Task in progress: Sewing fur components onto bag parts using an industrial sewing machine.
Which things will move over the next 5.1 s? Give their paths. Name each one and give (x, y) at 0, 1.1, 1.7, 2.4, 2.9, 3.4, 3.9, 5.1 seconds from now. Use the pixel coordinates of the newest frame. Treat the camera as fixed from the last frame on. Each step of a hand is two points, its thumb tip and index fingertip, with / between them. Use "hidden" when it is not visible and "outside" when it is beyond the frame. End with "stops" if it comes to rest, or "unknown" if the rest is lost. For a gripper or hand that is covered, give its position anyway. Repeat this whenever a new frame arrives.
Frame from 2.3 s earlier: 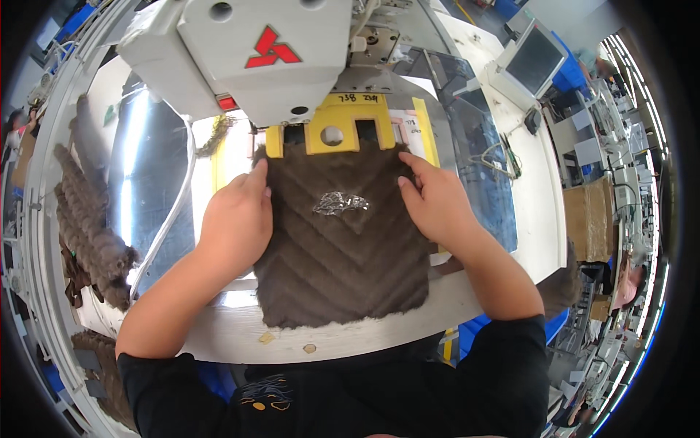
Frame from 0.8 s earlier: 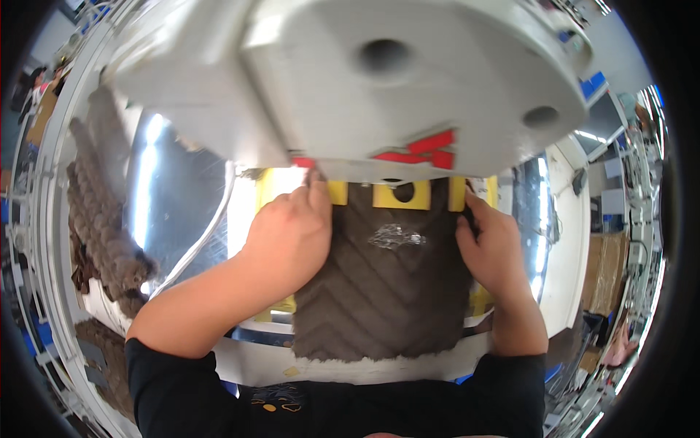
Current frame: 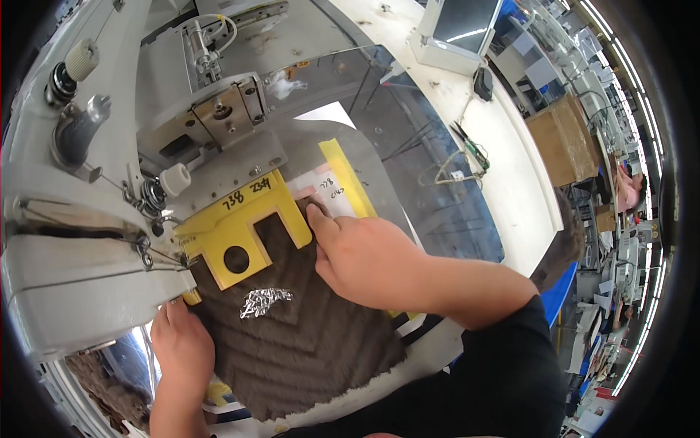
brown chevron fur panel: (293, 323) (303, 305) (292, 288) (289, 333) stops
white strip with green end: (136, 364) (136, 364) (123, 307) hidden (584, 341) (423, 412) outside hidden
left hand: (185, 316)/(176, 290) (197, 300)/(185, 272) (141, 299)/(141, 300) unknown
right hand: (324, 255)/(316, 209) (339, 225)/(326, 194) (330, 222)/(315, 187) (610, 326)/(570, 342) (593, 350)/(587, 351) (437, 413)/(433, 418) outside (453, 385)/(451, 374)

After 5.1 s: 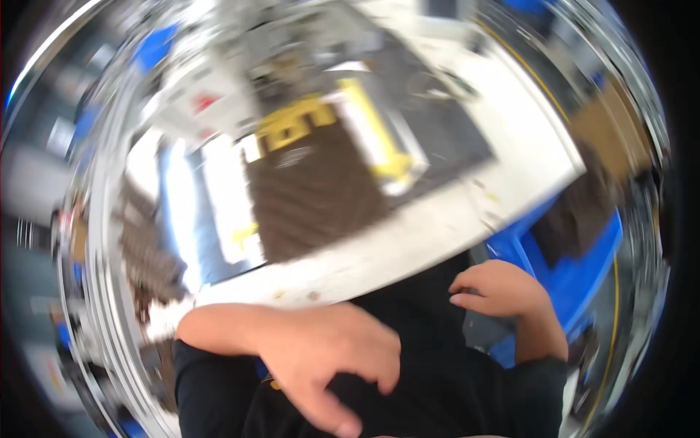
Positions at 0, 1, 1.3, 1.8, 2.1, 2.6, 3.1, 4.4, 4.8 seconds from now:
brown fur strap: (152, 274) (152, 274) (155, 272) (78, 195) (196, 150) (283, 167) (276, 192) (307, 214) (293, 216)
left hand: (351, 417)/(373, 380) (142, 269)/(143, 276) (153, 265)/(153, 270) (109, 182)/(114, 170) (187, 168)/(199, 132) (261, 200)/(259, 159) (219, 169)/(240, 158) (296, 163)/(291, 143) (268, 193)/(284, 168)
right hand: (458, 302)/(461, 297) (393, 163)/(397, 163) (392, 166)/(394, 166) (321, 197)/(308, 165) (307, 179)/(296, 151) (308, 190)/(303, 169) (301, 218)/(321, 205) (285, 125)/(294, 125) (281, 147)/(288, 139)

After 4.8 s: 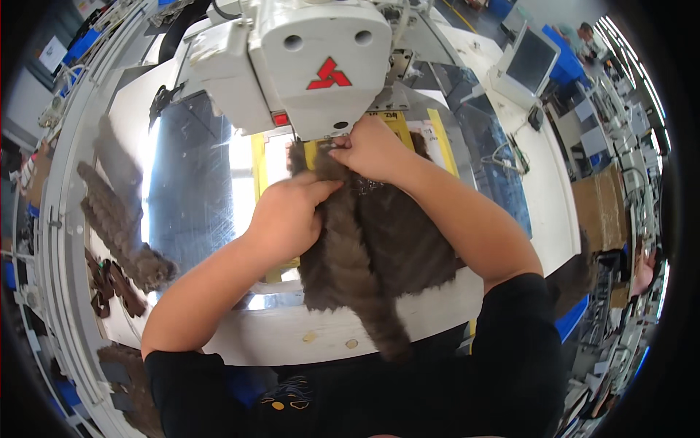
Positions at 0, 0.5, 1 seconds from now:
brown fur strap: (350, 254) (340, 258) (334, 258)
left hand: (310, 211)/(336, 185) (314, 187)/(330, 162) (314, 178)/(325, 159)

